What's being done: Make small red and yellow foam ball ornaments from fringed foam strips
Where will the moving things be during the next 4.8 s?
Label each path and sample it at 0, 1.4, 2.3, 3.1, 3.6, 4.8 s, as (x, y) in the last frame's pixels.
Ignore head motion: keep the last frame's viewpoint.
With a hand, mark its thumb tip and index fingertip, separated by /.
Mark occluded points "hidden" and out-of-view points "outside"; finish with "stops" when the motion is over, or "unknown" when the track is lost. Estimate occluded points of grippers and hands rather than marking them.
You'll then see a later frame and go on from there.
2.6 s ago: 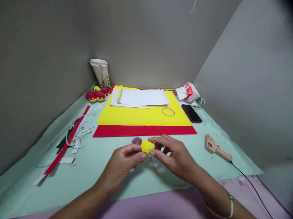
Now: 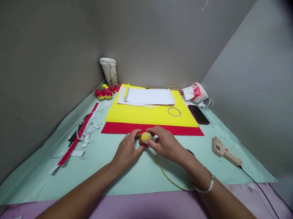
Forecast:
yellow ribbed dome: (146, 137) (144, 140) (145, 139) (145, 138) (149, 137) (153, 138)
dark red dome: (141, 142) (143, 146) (144, 145) (144, 145) (150, 143) (153, 144)
long yellow foam strip: (167, 176) (167, 176) (167, 176) (167, 176) (158, 152) (177, 175)
left hand: (145, 144)/(142, 131) (144, 144)/(143, 133) (145, 144)/(143, 133) (145, 145)/(143, 133) (150, 145)/(148, 132) (153, 146)/(152, 134)
right hand: (146, 141)/(144, 134) (145, 144)/(143, 135) (146, 143)/(143, 134) (153, 138)/(152, 131) (160, 166)/(156, 160) (173, 158)/(169, 155)

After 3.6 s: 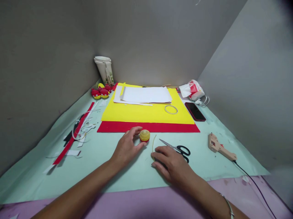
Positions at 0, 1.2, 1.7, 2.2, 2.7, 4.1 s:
long yellow foam strip: (153, 149) (172, 171) stops
left hand: (145, 142)/(143, 130) (149, 143)/(148, 132) (136, 130)/(133, 124) (166, 188)/(170, 163) (159, 194)/(159, 161) (132, 130)/(134, 129)
right hand: (155, 163)/(151, 157) (168, 155)/(164, 152) stops

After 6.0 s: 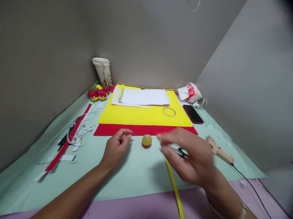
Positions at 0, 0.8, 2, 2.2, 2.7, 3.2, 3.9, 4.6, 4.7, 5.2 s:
yellow ribbed dome: (147, 140) (147, 140) (143, 144) (142, 144) (137, 142) (140, 149) (144, 146) (141, 150) stops
left hand: (131, 135)/(131, 135) (133, 136)/(132, 136) (136, 146)/(139, 140) (135, 146)/(139, 142) (140, 141)/(139, 138) (144, 148)/(146, 146) (138, 145)/(137, 141) (134, 149)/(140, 145) stops
right hand: (157, 146)/(155, 134) (148, 147)/(146, 128) (142, 149)/(144, 137) (141, 150)/(143, 138) (140, 158)/(141, 132) (145, 152)/(140, 139) (147, 149)/(143, 139) (143, 152)/(139, 142) stops

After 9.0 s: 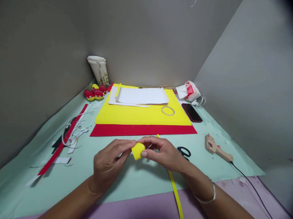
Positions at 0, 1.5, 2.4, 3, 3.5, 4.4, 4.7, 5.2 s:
yellow ribbed dome: (138, 151) (137, 149) (155, 137) (143, 146) (143, 144) stops
left hand: (130, 149)/(137, 146) (131, 146)/(133, 143) (126, 144)/(129, 140) (141, 155)/(141, 135) (135, 141)/(136, 136) (138, 149)/(136, 152) (139, 148)/(137, 152) (139, 146)/(139, 150)
right hand: (141, 155)/(136, 144) (140, 156)/(136, 143) (162, 136)/(149, 135) (148, 153)/(143, 142) (149, 152)/(142, 141) (145, 151)/(141, 143) stops

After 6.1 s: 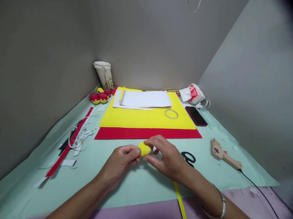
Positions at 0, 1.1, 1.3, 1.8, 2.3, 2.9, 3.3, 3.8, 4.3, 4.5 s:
yellow ribbed dome: (145, 149) (145, 150) (145, 149) (141, 146) (139, 144) (140, 144) (140, 145) (149, 157) stops
left hand: (143, 152)/(142, 154) (142, 150)/(143, 152) (143, 151)/(144, 152) (139, 149)/(140, 148) (137, 147)/(138, 149) (138, 147)/(138, 150) (139, 149)/(138, 150) (147, 160)/(144, 167) (147, 160)/(146, 167) (148, 160)/(146, 167)
right hand: (147, 157)/(144, 145) (147, 158)/(143, 143) (147, 158)/(144, 143) (157, 159)/(158, 146) (156, 159)/(154, 159) (154, 161)/(154, 164) (154, 161)/(153, 165) (149, 170)/(155, 144) (148, 170)/(152, 151) (149, 169)/(152, 153)

